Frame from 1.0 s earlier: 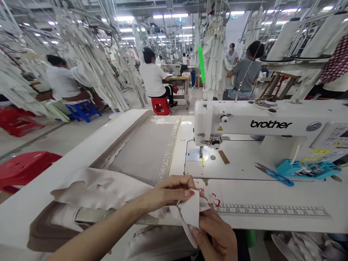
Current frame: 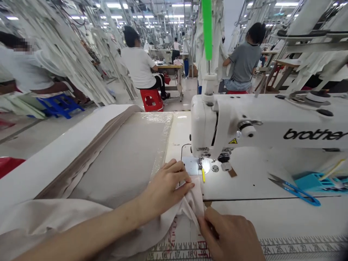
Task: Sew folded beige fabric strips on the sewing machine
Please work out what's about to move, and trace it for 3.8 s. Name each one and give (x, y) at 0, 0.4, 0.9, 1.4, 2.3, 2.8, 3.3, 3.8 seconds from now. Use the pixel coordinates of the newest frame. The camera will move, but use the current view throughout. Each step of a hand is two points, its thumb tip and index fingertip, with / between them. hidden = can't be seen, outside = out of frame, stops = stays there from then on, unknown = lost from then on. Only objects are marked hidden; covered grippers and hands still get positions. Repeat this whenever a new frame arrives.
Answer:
beige fabric strip: (92, 216) (96, 205) (102, 194) (99, 198) (140, 206) (141, 209) (153, 199) (147, 204)
left hand: (190, 181)/(189, 186) (189, 178)/(186, 185) (190, 176)/(186, 183) (196, 192)/(201, 182) (193, 182)/(199, 168) (193, 182)/(198, 170) (192, 166)/(189, 178) (192, 169)/(189, 179)
right hand: (207, 214)/(208, 231) (202, 206)/(206, 218) (205, 195)/(195, 188) (210, 199)/(195, 189) (206, 189)/(199, 179) (209, 192)/(199, 181) (209, 193)/(201, 191) (200, 185)/(199, 176)

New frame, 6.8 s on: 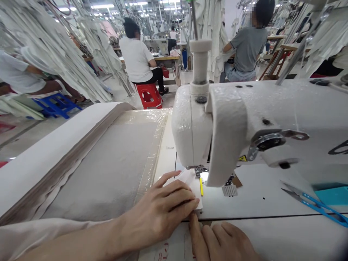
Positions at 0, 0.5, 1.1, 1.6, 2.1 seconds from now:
beige fabric strip: (95, 228) (97, 226) (112, 240) (80, 253) outside
left hand: (192, 206)/(201, 203) (194, 211)/(202, 207) (185, 191)/(196, 189) (177, 174)/(175, 159) (83, 226)/(64, 236)

